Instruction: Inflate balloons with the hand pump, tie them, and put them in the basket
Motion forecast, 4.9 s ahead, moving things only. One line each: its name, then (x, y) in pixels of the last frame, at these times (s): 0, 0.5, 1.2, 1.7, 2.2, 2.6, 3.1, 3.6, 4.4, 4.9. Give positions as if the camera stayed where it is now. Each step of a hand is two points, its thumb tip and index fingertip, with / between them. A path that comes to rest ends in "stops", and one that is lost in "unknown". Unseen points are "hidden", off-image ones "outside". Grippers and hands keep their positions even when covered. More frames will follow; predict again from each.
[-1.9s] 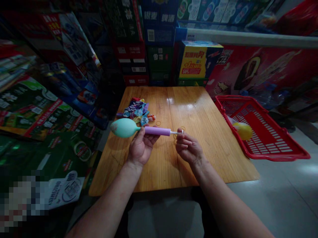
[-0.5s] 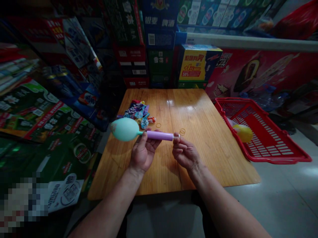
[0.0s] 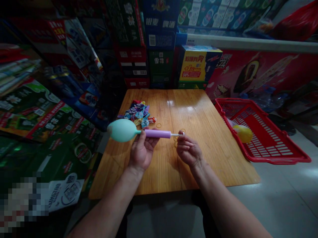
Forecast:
mint green balloon: (122, 130) (113, 128) (123, 132) (116, 135) (110, 130) (120, 130) (117, 132) (122, 130) (124, 137) (122, 134)
purple hand pump: (158, 134) (149, 131) (160, 136) (155, 133) (151, 130) (156, 134) (156, 134) (159, 135) (161, 138) (160, 138)

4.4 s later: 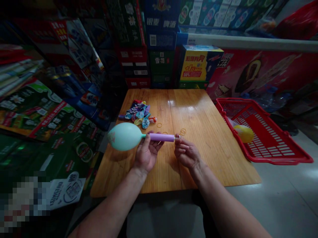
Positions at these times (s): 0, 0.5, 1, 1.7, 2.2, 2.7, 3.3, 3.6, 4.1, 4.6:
mint green balloon: (125, 136) (123, 133) (116, 132) (122, 131) (121, 134) (119, 134) (120, 132) (108, 129) stops
purple hand pump: (161, 138) (160, 137) (156, 134) (160, 136) (159, 137) (160, 137) (159, 136) (150, 130) stops
left hand: (146, 133)/(150, 130) (145, 132)/(149, 129) (142, 130)/(146, 128) (147, 134)/(152, 130) (144, 133)/(150, 130) (143, 132)/(148, 129) (146, 132)/(151, 130) (140, 129)/(145, 126) stops

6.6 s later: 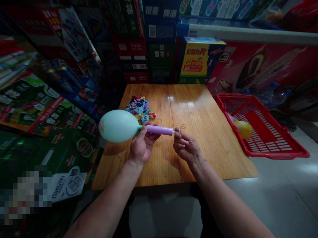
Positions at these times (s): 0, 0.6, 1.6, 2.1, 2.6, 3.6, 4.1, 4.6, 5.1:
mint green balloon: (119, 126) (112, 123) (117, 125) (121, 122) (119, 122) (119, 124) (121, 130) (120, 127) (121, 122)
left hand: (144, 127)/(149, 124) (139, 125)/(144, 122) (144, 127)/(149, 124) (144, 128)/(149, 125) (145, 127)/(149, 125) (148, 128)/(152, 125) (148, 129)/(152, 127) (148, 128)/(152, 125) (151, 129)/(154, 126)
right hand: (180, 131)/(179, 129) (183, 130)/(184, 128) (181, 131)/(181, 129) (179, 132)/(178, 130) (178, 132)/(178, 131) (177, 131)/(176, 130) (177, 132)/(177, 131) (179, 132)/(179, 131) (172, 135)/(171, 138)

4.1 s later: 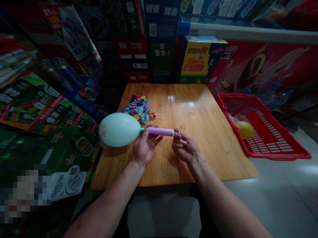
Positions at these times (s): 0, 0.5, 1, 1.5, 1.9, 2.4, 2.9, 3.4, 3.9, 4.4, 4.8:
mint green balloon: (120, 130) (120, 126) (120, 122) (104, 117) (126, 127) (133, 132) (131, 138) (132, 138) (127, 138) (123, 138) (123, 138)
purple hand pump: (160, 132) (162, 132) (161, 133) (167, 136) (164, 137) stops
left hand: (148, 129)/(152, 126) (147, 128)/(151, 125) (150, 128)/(154, 125) (132, 122)/(135, 121) (151, 132)/(154, 131) (154, 140)/(156, 138) (154, 156)/(158, 148) (152, 150)/(159, 147) (146, 148)/(150, 148) (141, 148)/(144, 147) (140, 148)/(144, 146)
right hand: (177, 132)/(177, 130) (179, 131)/(179, 131) (171, 134)/(171, 138) (174, 136)/(175, 137) (161, 143)/(160, 134) (155, 144)/(153, 143) (156, 146)/(153, 149) (156, 147)/(158, 151) (173, 130)/(172, 133) (184, 127)/(183, 128) (177, 134)/(175, 136)

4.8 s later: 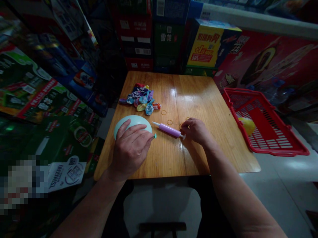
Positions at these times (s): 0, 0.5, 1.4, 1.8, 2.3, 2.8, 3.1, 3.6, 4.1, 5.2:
mint green balloon: (132, 128) (133, 128) outside hidden hidden hidden outside outside outside outside
yellow rubber band: hidden (181, 129) (205, 200) outside hidden outside outside outside outside hidden
left hand: (150, 139)/(155, 138) (151, 137)/(155, 137) outside/(195, 213) unknown
right hand: (184, 127)/(182, 129) (181, 126)/(182, 129) (211, 205)/(209, 189) outside unknown

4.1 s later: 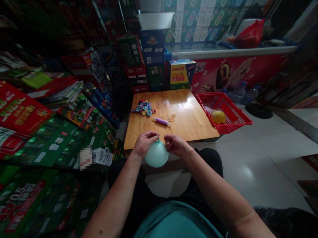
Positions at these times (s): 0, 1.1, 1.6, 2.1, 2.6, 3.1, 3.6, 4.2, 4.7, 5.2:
mint green balloon: (157, 154) (156, 157) (160, 157) (156, 158) (158, 157) (158, 158) (157, 159) (163, 158) (164, 153) (185, 134)
left hand: (160, 137)/(159, 136) (162, 142)/(160, 139) (161, 140)/(160, 139) (160, 141)/(161, 139) (162, 141)/(160, 138) (162, 141)/(164, 141) (163, 143)/(165, 143) (162, 142)/(164, 143) (168, 138)/(166, 138) (175, 130)/(172, 125)
right hand: (164, 137)/(166, 138) (160, 137)/(162, 142) (160, 135)/(162, 139) (161, 141)/(165, 143) (161, 138)/(164, 142) (161, 138)/(164, 142) (162, 139)/(164, 143) (160, 138)/(160, 142) (165, 140)/(165, 142) unknown

